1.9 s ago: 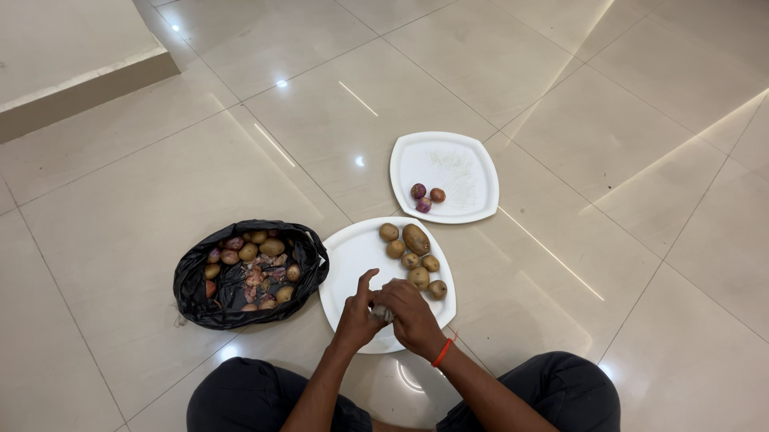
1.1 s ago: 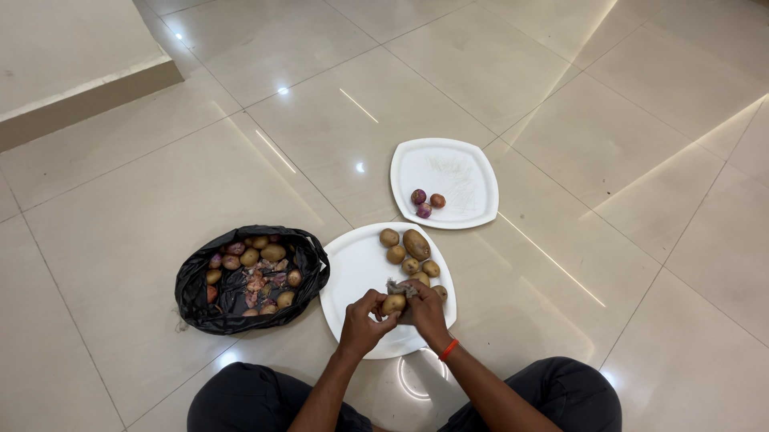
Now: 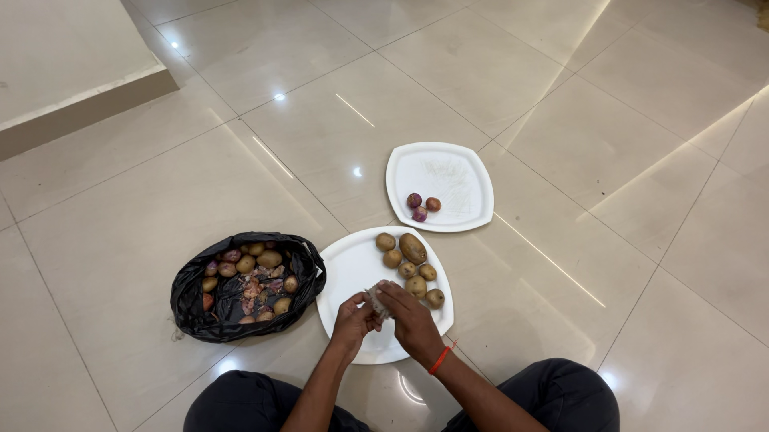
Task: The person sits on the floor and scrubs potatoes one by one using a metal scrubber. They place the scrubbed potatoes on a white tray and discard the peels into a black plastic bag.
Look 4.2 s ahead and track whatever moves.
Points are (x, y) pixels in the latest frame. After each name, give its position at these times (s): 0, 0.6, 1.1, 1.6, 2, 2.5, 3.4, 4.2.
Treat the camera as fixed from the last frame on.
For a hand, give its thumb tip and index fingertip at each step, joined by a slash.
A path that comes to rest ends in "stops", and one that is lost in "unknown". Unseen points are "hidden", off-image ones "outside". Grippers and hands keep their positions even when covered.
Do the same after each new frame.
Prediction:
small brown potato: (366, 291) (377, 299) (381, 306) hidden hidden hidden (384, 302) (369, 295)
grey metal scrubber: (377, 300) (388, 305) (388, 299) (375, 316) (375, 312) (381, 305) (397, 301) (390, 304)
left hand: (374, 301)/(377, 305) (369, 298)/(372, 289) (379, 305)/(384, 290) (383, 313)/(386, 297) (379, 308)/(385, 293) (382, 309)/(381, 290) (381, 305)/(382, 291) (374, 298)/(365, 283)
right hand: (397, 309)/(378, 293) (404, 315)/(387, 287) (405, 308)/(388, 288) (398, 315)/(376, 307) (399, 317)/(378, 303) (398, 322)/(383, 298) (402, 304)/(392, 288) (398, 302)/(390, 304)

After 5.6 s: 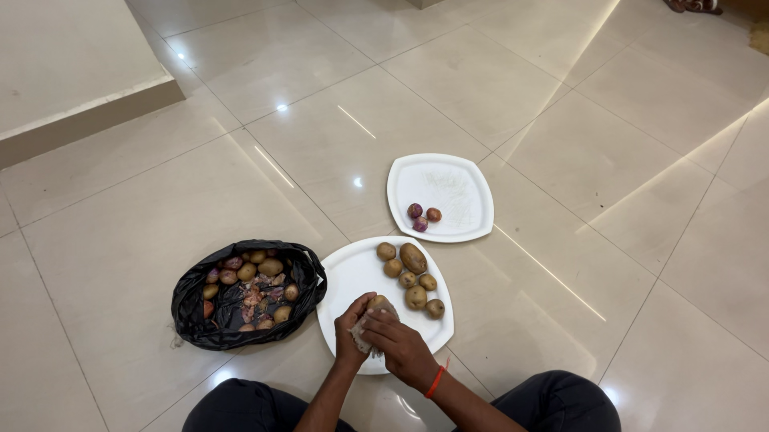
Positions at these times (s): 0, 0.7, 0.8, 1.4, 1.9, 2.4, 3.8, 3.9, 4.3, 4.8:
small brown potato: (379, 304) (366, 303) (371, 305) (376, 311) (381, 315) (377, 308) (391, 316) (390, 319) (384, 315) (375, 305)
grey metal scrubber: (364, 332) (387, 320) (399, 310) (382, 318) (408, 311) (405, 309) (405, 310) (404, 312) (400, 309) (378, 320)
left hand: (382, 317)/(374, 294) (377, 313)/(367, 293) (382, 319)/(373, 296) (390, 332)/(387, 329) (385, 323)/(386, 324) (381, 320)/(378, 311) (392, 332)/(391, 303) (395, 338)/(390, 305) (377, 317)/(385, 302) (378, 320)/(383, 297)
right hand: (387, 340)/(367, 333) (404, 324)/(386, 308) (414, 317)/(399, 297) (402, 321)/(381, 314) (422, 312)/(401, 298) (421, 315)/(402, 297) (403, 315)/(398, 316) (402, 317)/(397, 319) (402, 314)/(396, 298) (400, 328)/(383, 307)

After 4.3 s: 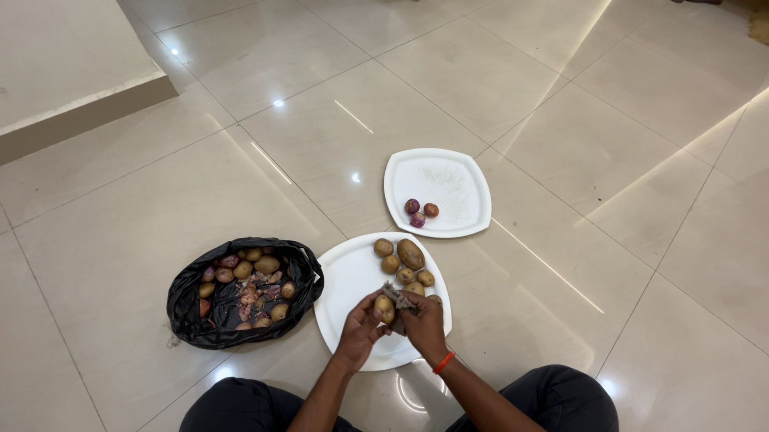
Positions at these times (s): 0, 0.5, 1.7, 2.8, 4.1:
small brown potato: (383, 308) (374, 298) hidden hidden (376, 294)
grey metal scrubber: (399, 302) (377, 313) (388, 310) (389, 306) (380, 318)
right hand: (401, 307)/(395, 291) (400, 321)/(382, 300) (403, 314)/(389, 298) (408, 314)/(387, 293) (400, 318)/(380, 309)

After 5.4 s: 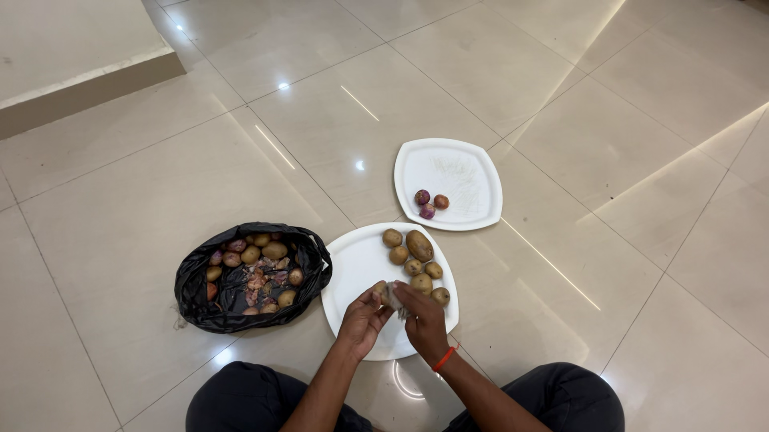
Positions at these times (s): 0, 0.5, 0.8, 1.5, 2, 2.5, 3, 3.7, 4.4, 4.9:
small brown potato: (380, 292) (377, 288) (383, 290) (391, 293) (391, 309) (380, 301) (378, 295) (387, 305) (385, 308) (377, 296)
grey metal scrubber: (395, 299) (389, 304) (402, 300) (407, 298) (400, 301) (400, 315) (384, 315) (399, 304) (394, 304) (395, 309)
left hand: (376, 293)/(385, 284) (370, 289)/(380, 278) (384, 294)/(379, 278) (395, 307)/(387, 281) (400, 326)/(394, 297) (392, 316)/(378, 291) (379, 308)/(378, 287) (397, 321)/(387, 294) (395, 314)/(393, 299) (379, 292)/(377, 280)
right hand: (413, 310)/(393, 287) (410, 316)/(391, 293) (410, 307)/(405, 284) (416, 308)/(407, 280) (412, 308)/(396, 287) (408, 315)/(394, 302) (405, 321)/(384, 303) (407, 313)/(396, 289) stops

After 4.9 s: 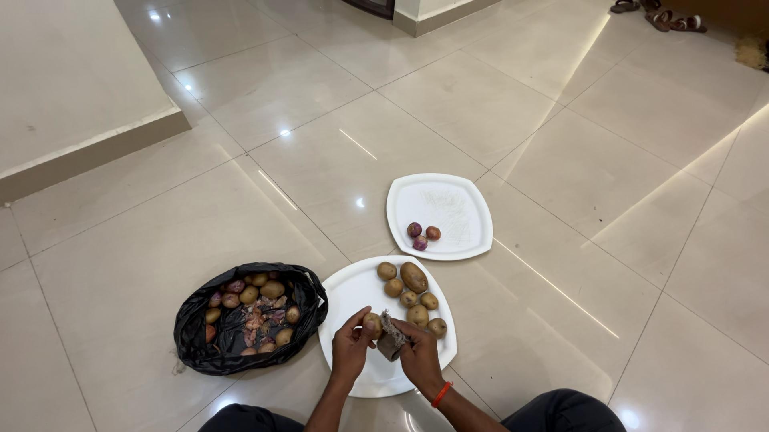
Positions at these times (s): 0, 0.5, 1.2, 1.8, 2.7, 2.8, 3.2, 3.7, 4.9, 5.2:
small brown potato: (373, 325) (383, 342) (367, 321) (365, 320) (365, 321) (364, 320) (381, 340) (375, 322) (376, 319) (368, 308)
grey metal scrubber: (390, 337) (394, 338) (383, 343) (371, 344) (370, 352) (386, 341) (386, 331) (391, 327) (390, 321) (393, 321)
left hand: (374, 321)/(372, 309) (380, 330)/(386, 328) (355, 318)/(364, 321) (354, 319)/(365, 317) (354, 317)/(366, 318) (356, 315)/(365, 316) (376, 327)/(386, 325) (366, 316)/(373, 315) (376, 320)/(382, 314) (362, 307)/(368, 307)
right hand: (406, 345)/(389, 319) (406, 342)/(387, 322) (398, 348)/(379, 326) (393, 357)/(369, 334) (392, 357)/(368, 342) (398, 343)/(381, 323) (402, 340)/(385, 318) (404, 336)/(391, 310) (405, 329)/(387, 307) (408, 325)/(385, 306)

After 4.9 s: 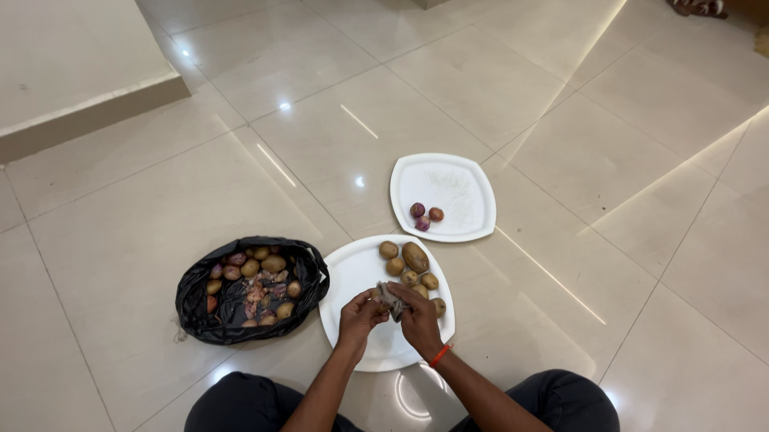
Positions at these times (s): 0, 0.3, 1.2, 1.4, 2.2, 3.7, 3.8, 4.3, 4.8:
left hand: (377, 298)/(383, 293) (364, 286)/(370, 285) (385, 292)/(386, 282) (387, 296)/(382, 276) (395, 304)/(389, 281) (398, 313)/(384, 284) (401, 315)/(390, 287) (397, 307)/(390, 294) (370, 287)/(376, 279)
right hand: (407, 308)/(389, 286) (409, 304)/(388, 285) (410, 298)/(399, 273) (407, 302)/(395, 277) (403, 300)/(387, 282) (412, 299)/(399, 279) (408, 303)/(394, 284) (408, 303)/(393, 283) (402, 311)/(383, 297)

